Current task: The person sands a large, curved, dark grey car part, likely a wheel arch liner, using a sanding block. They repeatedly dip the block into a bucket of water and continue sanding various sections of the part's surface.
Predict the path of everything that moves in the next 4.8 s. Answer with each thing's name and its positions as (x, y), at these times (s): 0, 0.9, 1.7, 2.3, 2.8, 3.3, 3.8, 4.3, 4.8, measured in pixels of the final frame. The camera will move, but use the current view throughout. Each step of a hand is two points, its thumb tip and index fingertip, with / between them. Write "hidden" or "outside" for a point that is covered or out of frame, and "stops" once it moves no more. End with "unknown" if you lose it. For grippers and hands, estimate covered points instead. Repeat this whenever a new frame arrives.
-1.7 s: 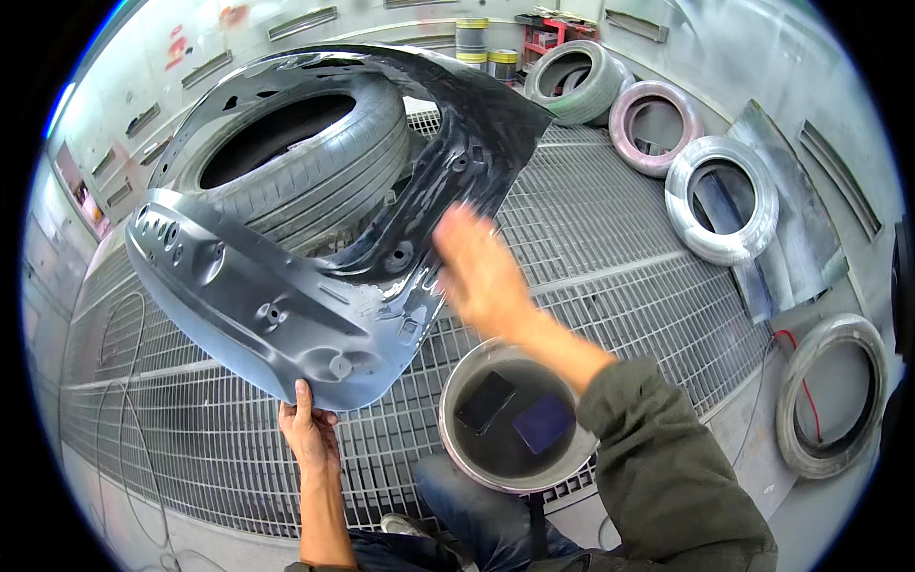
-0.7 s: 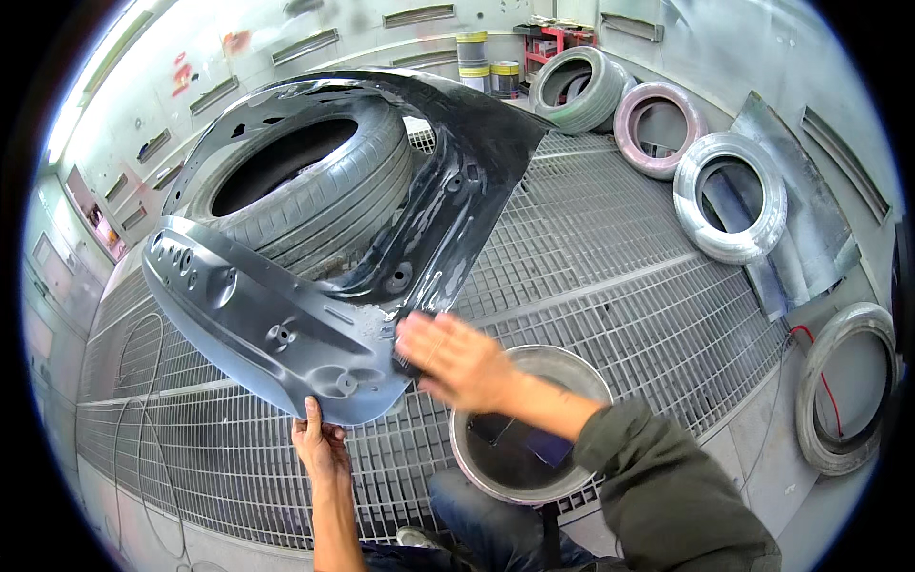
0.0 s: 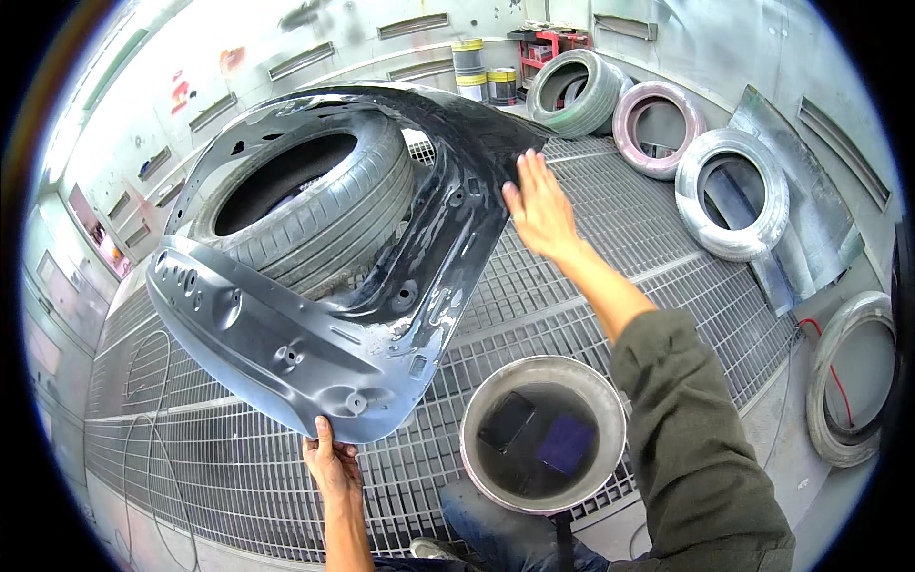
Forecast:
dark grey curved car panel: (332, 329) (334, 325) (333, 317) (323, 313) (326, 311) (328, 317) (330, 317) stops
black sandpaper sheet: (518, 174) (457, 266) (452, 304) (353, 346) (357, 397) (409, 376) (497, 274) (526, 320) (385, 302)
left hand: (315, 416)/(322, 414) (309, 408)/(318, 411) (329, 407)/(336, 407) (332, 406)/(343, 407) (330, 408)/(339, 410) stops
right hand: (506, 188)/(525, 157) (469, 293)/(461, 247) (448, 312)/(446, 266) (356, 365)/(358, 313) (374, 415)/(352, 361) (444, 405)/(413, 369) (500, 290)/(496, 250) (525, 313)/(529, 289) (391, 364)/(393, 297)

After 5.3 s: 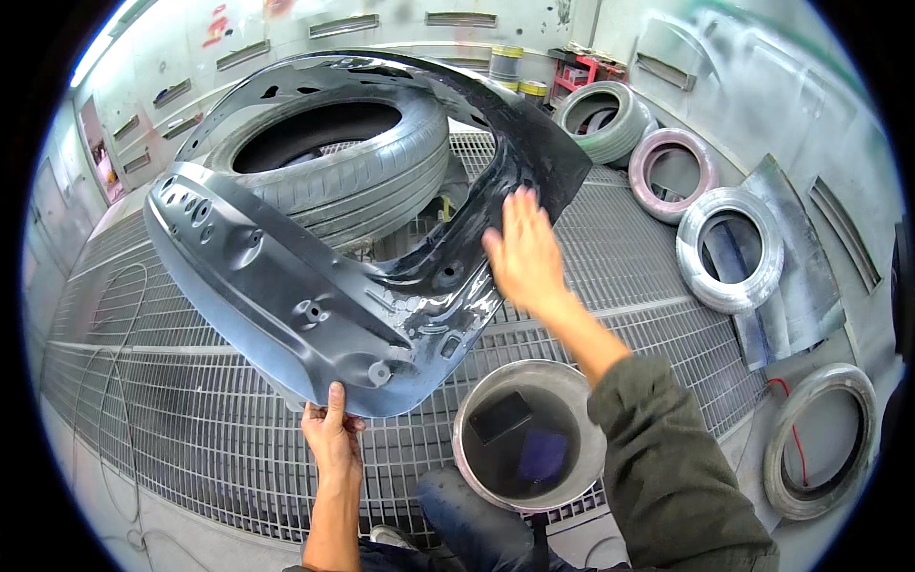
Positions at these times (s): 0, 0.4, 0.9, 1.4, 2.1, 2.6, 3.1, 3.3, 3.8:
black sandpaper sheet: (500, 217) (518, 209) (469, 230) (460, 223) (420, 315) (391, 348) (385, 346) (402, 357) (390, 343)
left hand: (331, 380)/(334, 383) (335, 380)/(337, 380) (339, 383)/(340, 382) (341, 382)/(344, 384) (354, 378)/(358, 380) (350, 380)/(355, 382) stops
right hand: (486, 242)/(512, 203) (507, 228)/(531, 192) (460, 234)/(474, 209) (452, 229)/(473, 204) (415, 358)/(408, 287) (403, 412)/(380, 322) (389, 395)/(372, 317) (401, 412)/(388, 325) (388, 393)/(376, 310)

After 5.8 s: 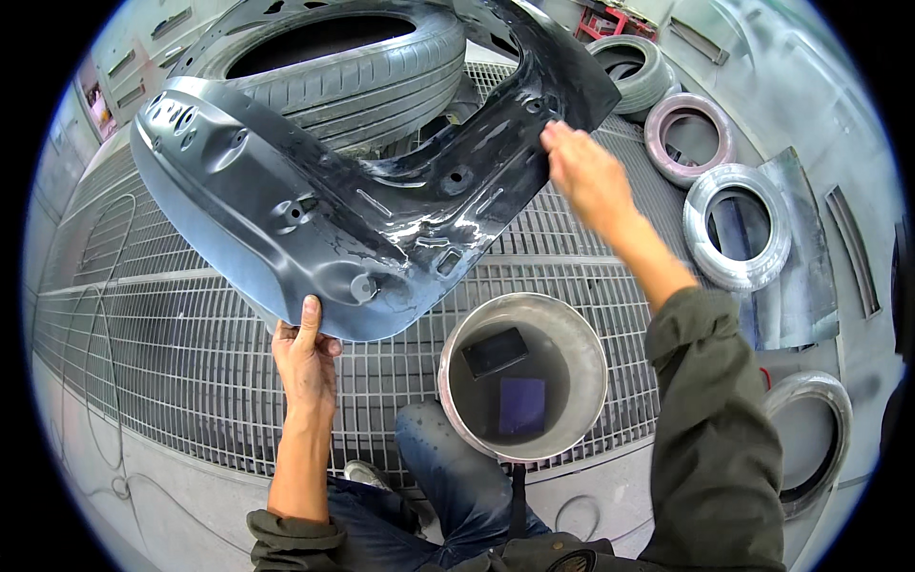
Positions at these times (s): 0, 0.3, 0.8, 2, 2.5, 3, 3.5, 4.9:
dark grey curved car panel: (357, 183) (343, 194) (342, 191) (353, 191) stops
black sandpaper sheet: hidden (474, 224) (420, 228) (538, 83) (540, 74) (393, 264) (457, 269) (403, 289)
right hand: (539, 171)/(535, 149) (479, 232)/(474, 207) (439, 237)/(432, 221) (538, 93)/(533, 68) (536, 84)/(537, 62) (357, 353)/(365, 261) (488, 300)/(456, 270) (324, 356)/(337, 261)

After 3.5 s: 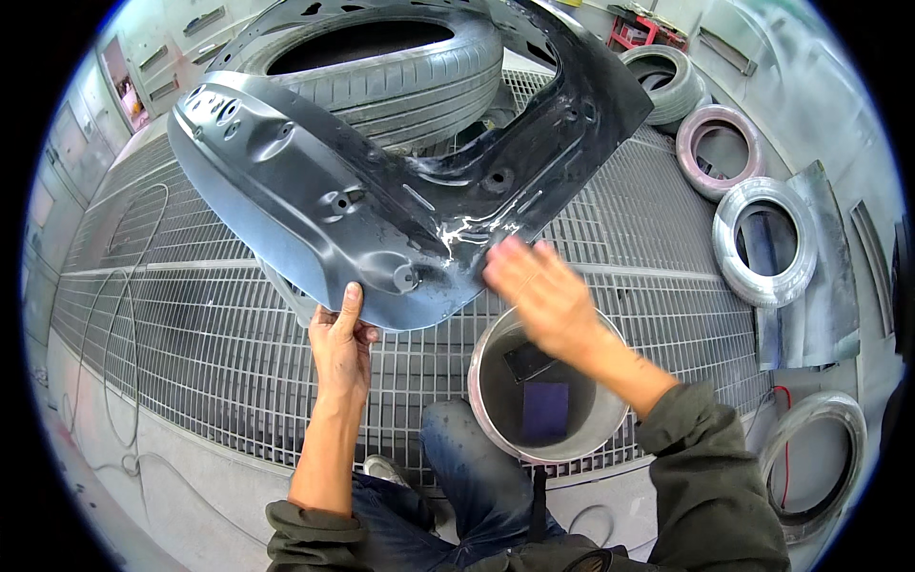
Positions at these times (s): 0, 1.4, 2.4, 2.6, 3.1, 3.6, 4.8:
black sandpaper sheet: (496, 265) (443, 280) (465, 300) (508, 272) (483, 278) (439, 289) (429, 338)
right hand: (525, 296)/(496, 266) (360, 342)/(379, 250) (488, 328)/(473, 299) (534, 284)/(514, 258) (485, 315)/(471, 272) (438, 323)/(434, 270) (453, 358)/(428, 319)

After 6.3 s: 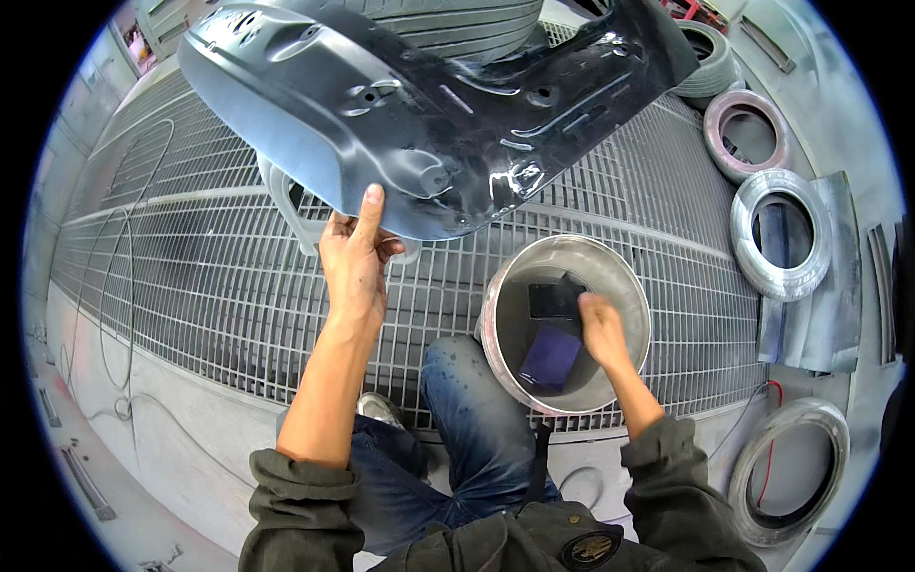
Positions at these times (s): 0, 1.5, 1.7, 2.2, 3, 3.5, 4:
black sandpaper sheet: (570, 296) (491, 260) (500, 271) (491, 298) (429, 303) (391, 296) (463, 287)
left hand: (377, 192)/(377, 200) (384, 194)/(384, 197) (372, 195)/(373, 206) (375, 197)/(377, 211) (331, 166)/(349, 183) (328, 169)/(337, 186) (323, 174)/(342, 185)
right hand: (583, 298)/(578, 305) (516, 244)/(485, 201) (510, 247)/(477, 211) (492, 276)/(457, 247) (444, 278)/(406, 241) (406, 278)/(369, 240) (493, 280)/(457, 218)

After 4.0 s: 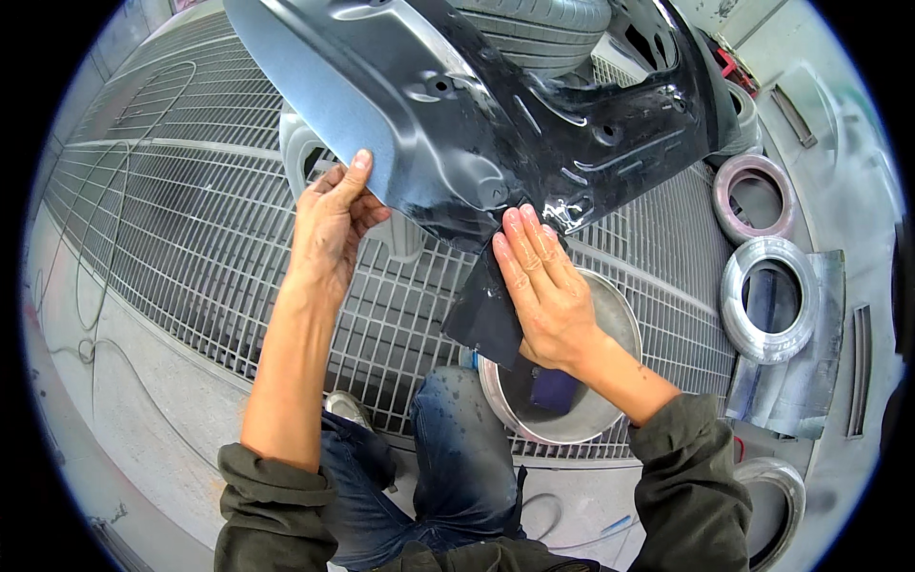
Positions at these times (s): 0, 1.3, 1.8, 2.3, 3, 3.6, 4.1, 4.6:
black sandpaper sheet: (489, 303) (559, 209) (522, 150) (518, 154) (540, 177) (530, 165) (581, 205) (519, 218)
left hand: (366, 149)/(380, 166) (378, 147)/(387, 170) (391, 156)/(399, 173) (391, 153)/(400, 171) (389, 157)/(396, 173) (384, 160)/(395, 178) stops
right hand: (519, 301)/(501, 231) (592, 230)/(555, 178) (493, 164)/(531, 143) (487, 172)/(526, 154) (507, 205)/(539, 185) (497, 182)/(536, 161) (549, 225)/(591, 204) (495, 263)/(509, 183)

